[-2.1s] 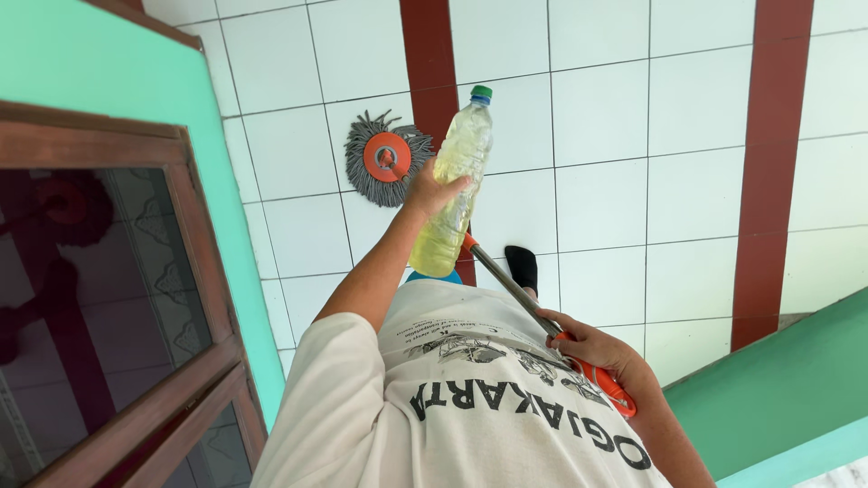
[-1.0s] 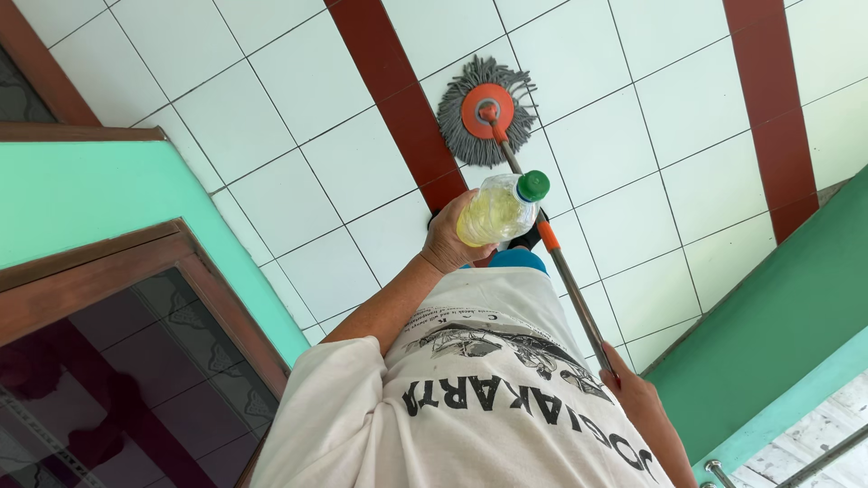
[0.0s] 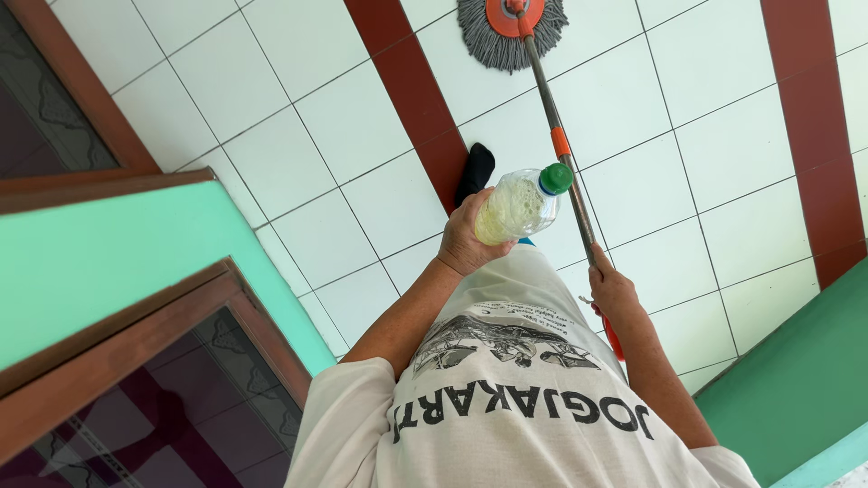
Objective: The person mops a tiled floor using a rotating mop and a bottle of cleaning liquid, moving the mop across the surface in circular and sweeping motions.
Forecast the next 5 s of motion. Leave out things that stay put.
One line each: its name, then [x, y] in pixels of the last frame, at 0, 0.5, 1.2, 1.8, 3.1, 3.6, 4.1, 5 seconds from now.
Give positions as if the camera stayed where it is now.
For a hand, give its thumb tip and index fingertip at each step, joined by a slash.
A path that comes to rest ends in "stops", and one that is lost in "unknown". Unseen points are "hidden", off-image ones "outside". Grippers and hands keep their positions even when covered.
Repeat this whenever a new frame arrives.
orange spin mop with grey strands: [560, 142] [563, 128] outside outside outside outside outside outside
green-capped bottle of yellow liquid: [518, 206] [481, 82] outside outside outside outside outside outside
left hand: [515, 243]/[493, 188] [491, 115]/[466, 65] outside outside outside outside outside outside
right hand: [592, 273]/[594, 252] [585, 267]/[601, 241] [539, 100]/[551, 87] outside outside unknown

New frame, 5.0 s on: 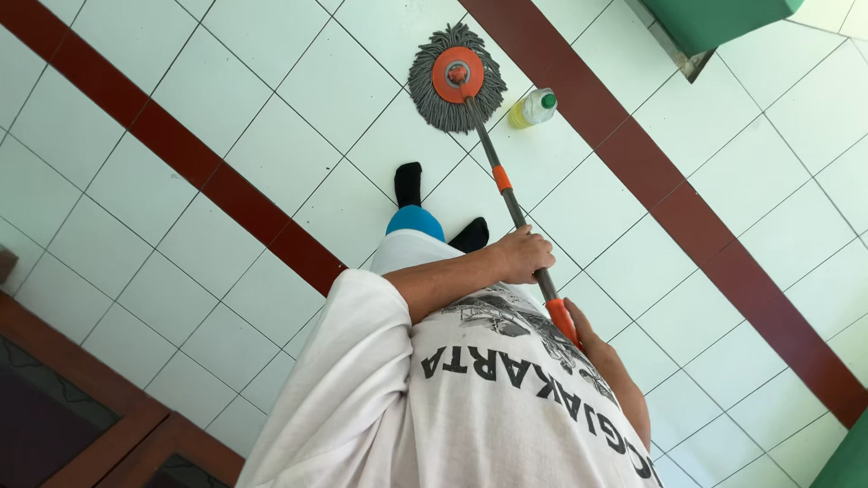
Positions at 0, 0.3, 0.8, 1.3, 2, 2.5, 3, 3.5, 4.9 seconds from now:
orange spin mop with grey strands: [502, 179] [496, 171] [455, 69] outside outside outside outside outside outside
left hand: [538, 280]/[539, 274] [551, 267]/[543, 263] [490, 147]/[497, 139] [463, 77]/[469, 72] [446, 18]/[451, 15] outside outside [460, 57]/[469, 54] [437, 33]/[446, 29]
right hand: [537, 322]/[545, 285] [561, 322]/[566, 288] [529, 213]/[537, 193] [509, 138]/[520, 103] [481, 44]/[493, 18] [439, 4]/outside [404, 12]/outside [486, 104]/[507, 83] [469, 65]/[482, 37]

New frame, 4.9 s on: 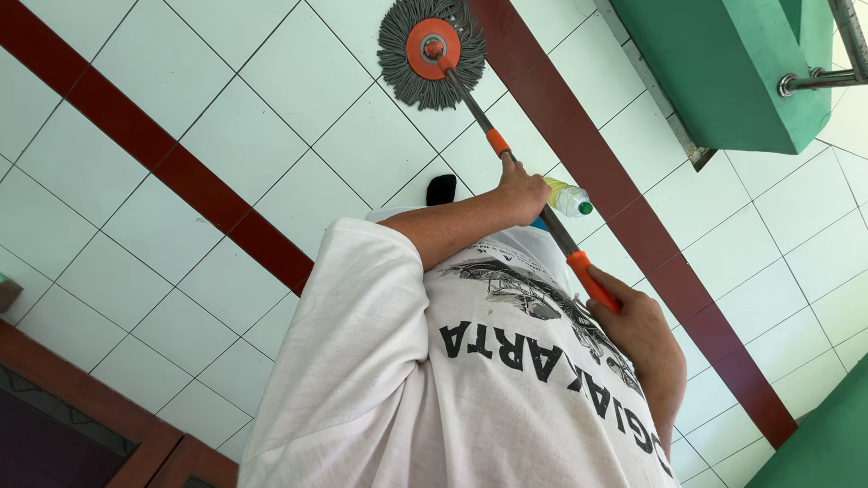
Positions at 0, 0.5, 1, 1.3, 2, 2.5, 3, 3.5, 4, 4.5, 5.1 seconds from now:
orange spin mop with grey strands: [498, 142] [484, 141] [457, 106] [470, 161] [491, 169] [562, 136] [551, 161] [531, 194] [496, 202] [466, 245] [400, 267]
left hand: [529, 208]/[534, 199] [516, 203]/[520, 194] [487, 175]/[496, 168] [512, 213]/[516, 210] [527, 229]/[528, 222] [559, 215]/[567, 202] [556, 228]/[566, 218] [549, 247]/[557, 238] [525, 254]/[534, 237] [508, 280]/[515, 270] [458, 301]/[464, 295]
right hand: [588, 307]/[592, 269] [576, 299]/[579, 263] [540, 265]/[541, 231] [589, 310]/[589, 273] [595, 326]/[597, 291] [590, 308]/[600, 284] [603, 331]/[610, 303] [613, 350]/[616, 317] [591, 343]/[593, 314] [586, 372]/[588, 340] [524, 401]/[528, 365]

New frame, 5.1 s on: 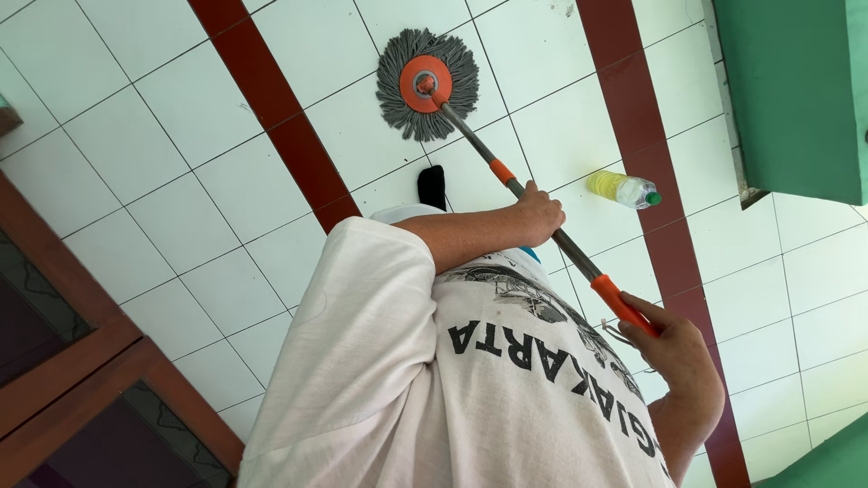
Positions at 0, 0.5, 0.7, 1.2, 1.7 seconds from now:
orange spin mop with grey strands: [500, 171] [436, 113] [477, 140] [502, 122] [501, 266]
left hand: [543, 228]/[547, 226] [477, 185]/[483, 170] [516, 210]/[522, 200] [504, 198]/[509, 194] [484, 333]/[491, 328]
right hand: [616, 327]/[623, 295] [529, 260]/[535, 235] [574, 298]/[583, 274] [524, 290]/[532, 274] [480, 438]/[492, 423]

